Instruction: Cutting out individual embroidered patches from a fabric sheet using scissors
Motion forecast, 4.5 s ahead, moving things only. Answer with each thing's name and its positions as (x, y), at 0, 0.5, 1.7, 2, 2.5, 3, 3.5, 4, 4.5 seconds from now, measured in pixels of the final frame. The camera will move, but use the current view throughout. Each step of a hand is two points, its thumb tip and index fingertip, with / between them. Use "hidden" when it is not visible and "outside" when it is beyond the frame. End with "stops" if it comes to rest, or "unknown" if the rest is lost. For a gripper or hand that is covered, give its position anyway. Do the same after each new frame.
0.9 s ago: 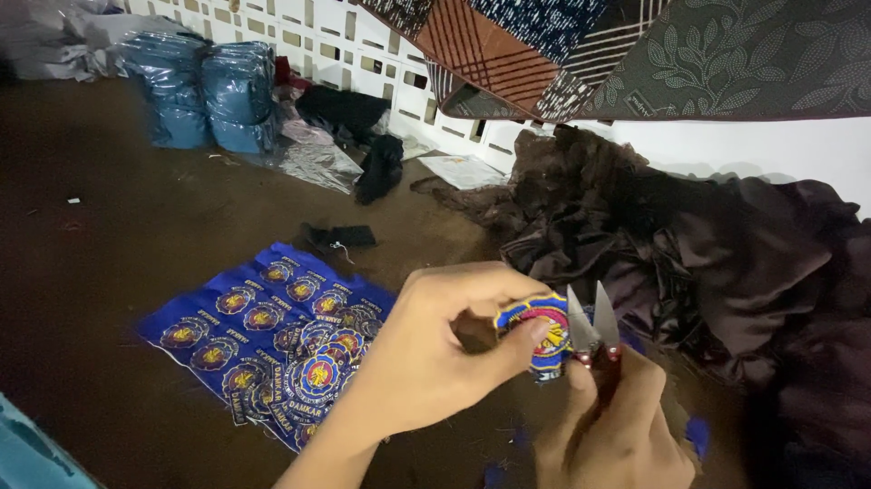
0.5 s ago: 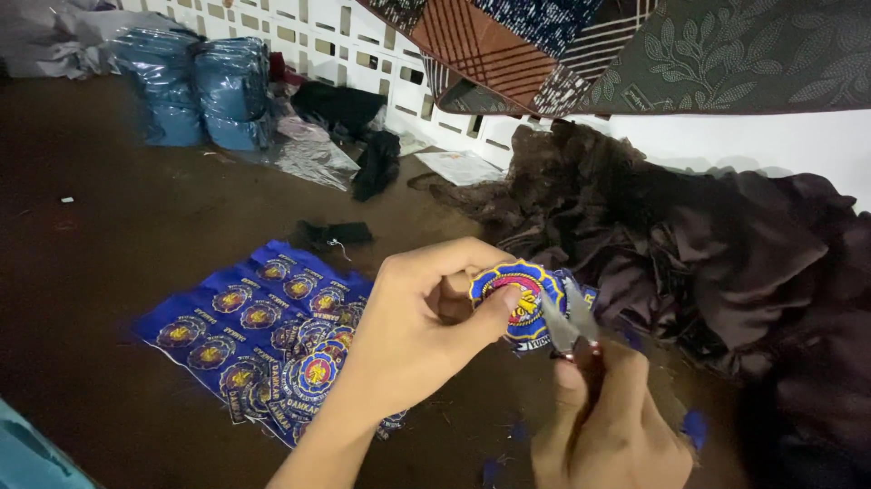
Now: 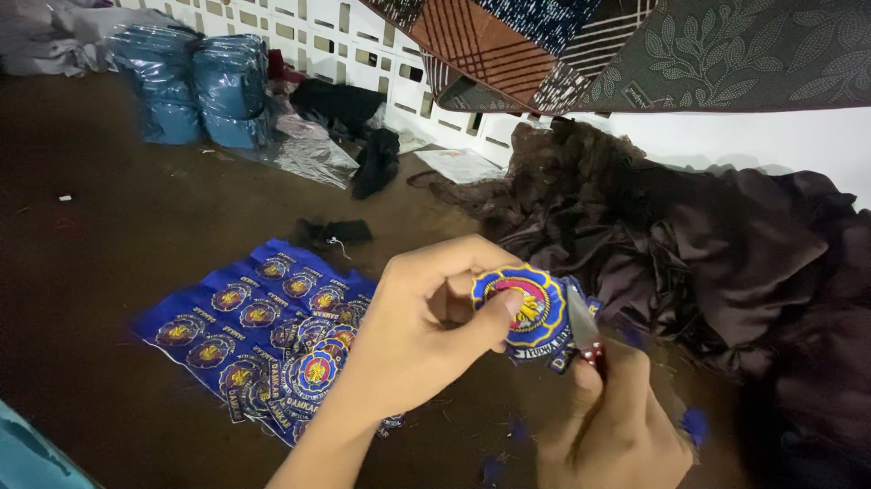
blue and yellow embroidered patch: (529, 314) (515, 267) (528, 251) (520, 249) (545, 279) (635, 299) (648, 297) (619, 289) (565, 302)
red-handled thread snips: (588, 345) (603, 340) (553, 338) (555, 342) (629, 363) (723, 385) (721, 388) (697, 368) (600, 333)
left hand: (516, 311)/(531, 292) (508, 297)/(499, 246) (515, 274)/(516, 232) (508, 269)/(505, 229) (524, 291)/(522, 240) (578, 371)/(579, 351) (590, 365)/(591, 350) (580, 341)/(580, 324) (544, 295)/(519, 259)
right hand: (585, 350)/(592, 344) (589, 360)/(618, 348) (545, 358)/(561, 337) (547, 362)/(564, 345) (597, 364)/(599, 333) (656, 352)/(637, 348) (658, 349)/(646, 360) (633, 347)/(613, 343) (586, 361)/(604, 333)

